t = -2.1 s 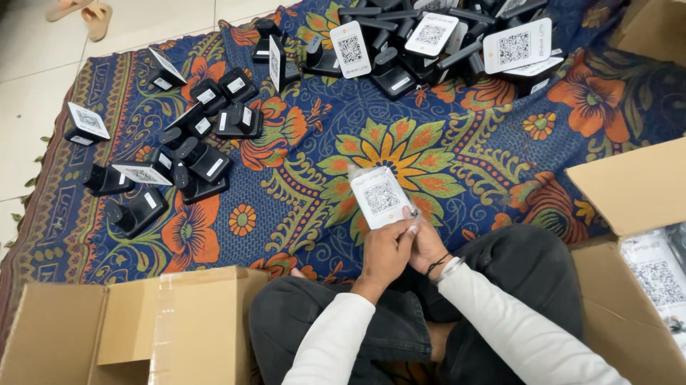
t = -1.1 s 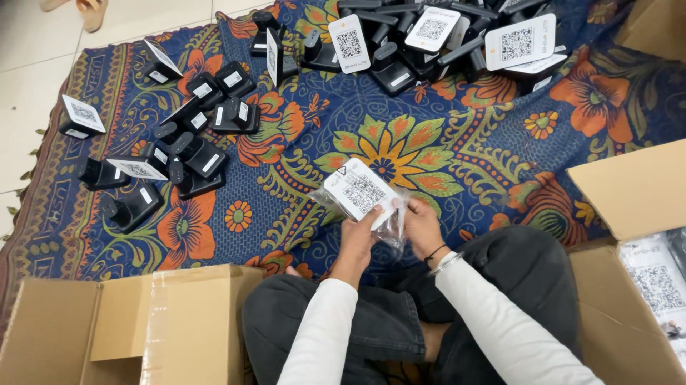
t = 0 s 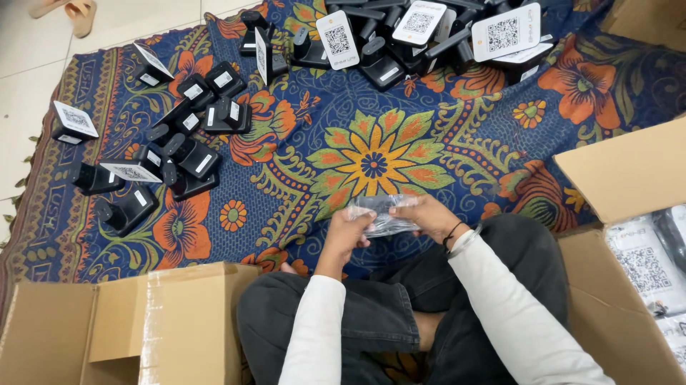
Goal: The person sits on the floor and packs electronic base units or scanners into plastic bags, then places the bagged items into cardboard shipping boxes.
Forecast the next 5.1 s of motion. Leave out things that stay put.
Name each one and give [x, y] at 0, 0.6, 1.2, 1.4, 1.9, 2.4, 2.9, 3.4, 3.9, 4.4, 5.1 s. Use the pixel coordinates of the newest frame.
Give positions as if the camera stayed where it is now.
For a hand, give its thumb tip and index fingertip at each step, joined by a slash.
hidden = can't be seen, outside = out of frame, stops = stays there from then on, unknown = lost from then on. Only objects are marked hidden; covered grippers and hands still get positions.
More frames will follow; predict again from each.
QR code stand wrapped in clear plastic: [383, 214] [376, 206] [368, 184] [450, 176] outside outside outside outside hidden hidden hidden
left hand: [373, 214]/[373, 216] [357, 213]/[353, 197] [370, 193]/[369, 181] [457, 190]/[446, 162] outside outside outside outside [602, 197]/[597, 179] [216, 240]/[211, 231] outside
right hand: [391, 211]/[393, 215] [396, 210]/[387, 194] [425, 204]/[440, 166] [467, 192]/[460, 185] outside outside outside outside [625, 216]/[653, 190] [253, 268]/[255, 247] outside

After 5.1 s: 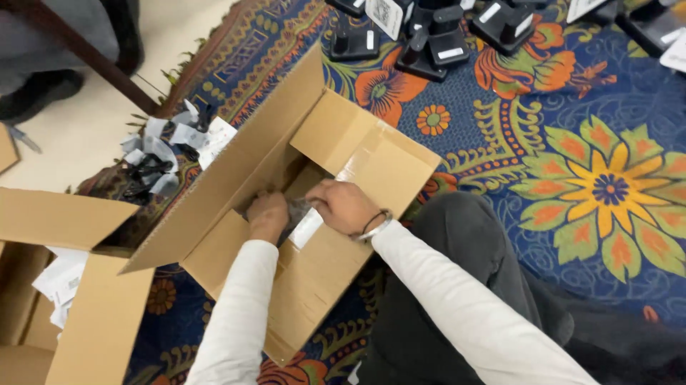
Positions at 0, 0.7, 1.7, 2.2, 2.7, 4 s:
clear plastic bag: [294, 210] [396, 182] [656, 254] [644, 282] [649, 259] [683, 227]
left hand: [278, 208]/[278, 205] [364, 114]/[358, 135] [566, 176]/[565, 180] [634, 305]/[642, 274] [588, 252]/[594, 223] [628, 214]/[634, 199]
right hand: [316, 203]/[310, 198] [410, 175]/[411, 150] outside [598, 278]/[615, 293] [639, 281]/[644, 281] outside/[685, 209]

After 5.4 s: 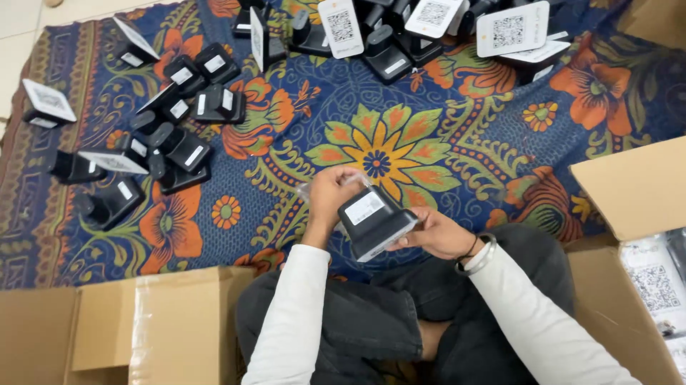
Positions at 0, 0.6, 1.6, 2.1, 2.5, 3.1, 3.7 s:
clear plastic bag: [319, 189] [300, 194] [338, 185] [319, 194] [370, 175] [357, 192] [374, 183]
black stand with white QR code plate: [376, 222] [375, 245] [378, 229] [380, 211] [387, 190] [360, 196] [371, 190]
left hand: [355, 179]/[356, 174] [351, 185]/[348, 178] [332, 179]/[341, 179] [347, 187]/[350, 183] [399, 215]/[401, 208] [402, 203]/[404, 199] [404, 195]/[403, 191]
right hand: [402, 242]/[387, 228] [393, 242]/[380, 224] [406, 224]/[387, 214] [400, 211]/[391, 203] [409, 198]/[401, 193] [391, 212]/[383, 203] [396, 203]/[388, 206]

